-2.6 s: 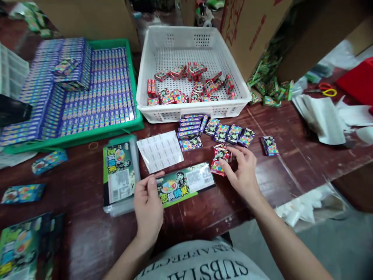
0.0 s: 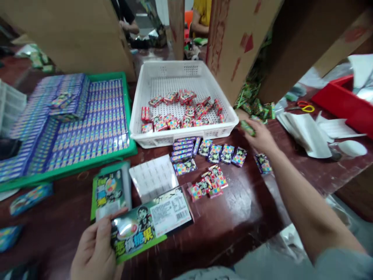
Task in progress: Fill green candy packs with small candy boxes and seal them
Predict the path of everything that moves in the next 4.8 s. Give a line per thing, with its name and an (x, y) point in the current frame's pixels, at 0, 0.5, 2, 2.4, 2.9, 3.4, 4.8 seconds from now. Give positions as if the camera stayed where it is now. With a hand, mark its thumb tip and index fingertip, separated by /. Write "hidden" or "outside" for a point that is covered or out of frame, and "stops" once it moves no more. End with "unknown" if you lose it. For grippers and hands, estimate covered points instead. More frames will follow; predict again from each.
green candy pack: (152, 223) (164, 261) outside outside outside (148, 272) outside
small green candy box: (248, 128) (230, 234) hidden hidden hidden hidden hidden
left hand: (112, 220)/(117, 221) (118, 257)/(123, 255) outside/(138, 245) (120, 260)/(119, 250) (127, 250)/(130, 250) (152, 230)/(153, 230) (146, 258)/(138, 251)
right hand: (245, 135)/(246, 124) (234, 236)/(225, 207) (165, 249)/(166, 230) (154, 250)/(142, 240) (140, 247)/(147, 242) (149, 174)/(142, 168) (163, 246)/(147, 219)

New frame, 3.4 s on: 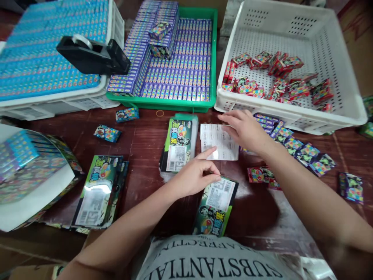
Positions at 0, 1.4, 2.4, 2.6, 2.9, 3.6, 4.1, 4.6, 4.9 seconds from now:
green candy pack: (216, 207) (213, 215) (224, 221) (213, 218) (106, 192) (99, 187) stops
green candy pack: (179, 145) (179, 145) (179, 145) (179, 145) (179, 150) (194, 196) (198, 220) (187, 206) (179, 225)
left hand: (219, 179)/(220, 180) (223, 197)/(213, 188) (210, 256)/(213, 218) (187, 268)/(188, 223) (74, 235)/(73, 201) (185, 207)/(189, 182) (201, 265)/(205, 217) (169, 210)/(143, 182) (161, 222)/(160, 200)
right hand: (224, 132)/(216, 123) (232, 196)/(242, 169) (254, 207)/(252, 201) (227, 199)/(227, 185) (163, 187)/(161, 155) (192, 231)/(185, 190) (208, 240)/(209, 234) (188, 202)/(190, 181) (182, 217)/(175, 204)

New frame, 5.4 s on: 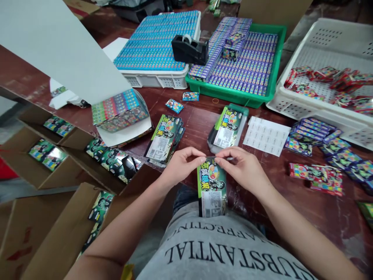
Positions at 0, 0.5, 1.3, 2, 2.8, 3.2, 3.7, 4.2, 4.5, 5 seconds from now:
green candy pack: (212, 187) (213, 193) (189, 158) (208, 134) (175, 132) (205, 152) (239, 176) (233, 172) (231, 173) (233, 168)
small blue candy box: (191, 96) (191, 96) (191, 96) (191, 96) (185, 93) (202, 89) (283, 165) (283, 165) (280, 167) (282, 181)
small purple candy box: (298, 147) (298, 147) (298, 147) (298, 147) (298, 147) (298, 147) (295, 140) (299, 191) (297, 191) (295, 191)
left hand: (206, 158)/(206, 158) (205, 165)/(205, 162) (165, 141)/(167, 133) (181, 125)/(179, 122) (144, 125)/(136, 122) unknown
right hand: (218, 159)/(217, 158) (220, 164)/(218, 166) (202, 164)/(204, 160) (227, 128)/(227, 127) (193, 94)/(186, 88) (207, 85)/(205, 78) (298, 149)/(305, 141) (302, 184)/(315, 176) (278, 175)/(283, 152) (283, 202)/(294, 169)

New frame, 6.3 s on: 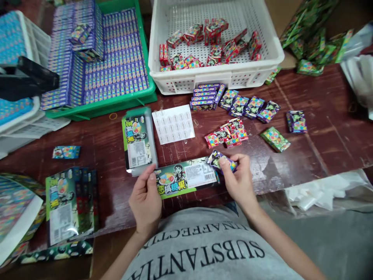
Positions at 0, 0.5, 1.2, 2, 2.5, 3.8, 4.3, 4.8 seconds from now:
green candy pack: (185, 177) (179, 165) (181, 174) (168, 181) (172, 187) (172, 190) (175, 183) (174, 183)
small purple candy box: (222, 162) (224, 156) (221, 173) (200, 174) (204, 179) hidden hidden hidden
small red candy box: (216, 138) (216, 138) (216, 138) (223, 165) (224, 169) (210, 181) (205, 174) hidden
small green candy box: (275, 139) (275, 139) (275, 139) (275, 139) (267, 161) (225, 181) (216, 173) (208, 173)
left hand: (153, 175)/(152, 167) (145, 171)/(144, 162) (151, 167)/(150, 160) (141, 176)/(138, 167) (144, 181)/(142, 173) (141, 186)/(142, 178) (146, 183)/(146, 176) (142, 182)/(143, 174)
right hand: (224, 162)/(232, 160) (234, 161)/(241, 143) (226, 180)/(224, 161) (238, 172)/(225, 142) (278, 172)/(252, 152) (219, 196)/(204, 177) (223, 190)/(210, 162) (217, 187)/(201, 164)

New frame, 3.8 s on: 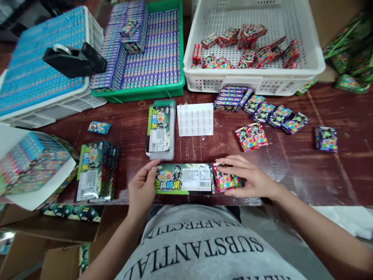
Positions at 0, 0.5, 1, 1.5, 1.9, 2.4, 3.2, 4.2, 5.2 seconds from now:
green candy pack: (183, 178) (187, 173) (185, 172) (187, 159) (191, 181) (180, 174) (182, 160) (185, 156) (177, 144)
small red candy box: (222, 177) (216, 172) hidden hidden hidden hidden hidden hidden hidden
small green candy box: (238, 180) (229, 172) (221, 170) hidden hidden hidden hidden hidden hidden
left hand: (157, 168)/(158, 162) (161, 166)/(162, 161) (159, 164)/(160, 158) (159, 169)/(159, 157) (185, 168)/(182, 146) (183, 151)/(183, 144) (192, 140)/(190, 140) (193, 137)/(192, 137) (189, 136)/(190, 134)
right hand: (229, 194)/(219, 171) (233, 190)/(226, 159) (228, 185)/(218, 158) (216, 158)/(217, 139) (204, 155)/(211, 137) (207, 155)/(201, 143) (185, 110)/(183, 101) (186, 108)/(186, 108) (191, 124)/(187, 115)

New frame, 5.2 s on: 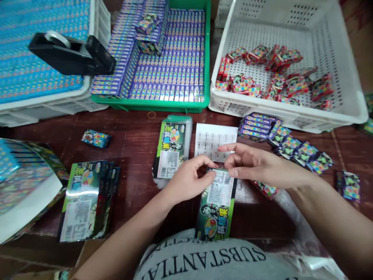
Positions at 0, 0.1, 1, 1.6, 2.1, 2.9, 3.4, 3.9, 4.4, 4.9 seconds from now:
green candy pack: (217, 204) (219, 208) (185, 226) (103, 267) (59, 226) (35, 217) stops
green candy pack: (170, 150) (170, 150) (170, 150) (170, 150) (170, 150) (170, 150) (196, 207) (195, 198) (155, 217) (158, 208)
small blue candy box: (96, 138) (96, 138) (96, 138) (96, 138) (96, 138) (96, 138) (96, 138) (96, 138) (96, 138) (97, 151)
left hand: (215, 174)/(216, 170) (217, 177)/(218, 173) (164, 214)/(168, 187) outside/(62, 276) (44, 256)/(37, 256) (92, 239)/(107, 214) (191, 252)/(204, 217) (188, 234)/(189, 209) (123, 228)/(130, 214) (133, 210)/(138, 202)
right hand: (230, 172)/(218, 152) (231, 177)/(220, 154) (288, 236)/(285, 227) (155, 224)/(162, 199) (80, 231)/(67, 175) (184, 218)/(170, 207) (197, 221)/(196, 197) (206, 231)/(204, 197) (123, 189)/(107, 168) (100, 165)/(75, 141)

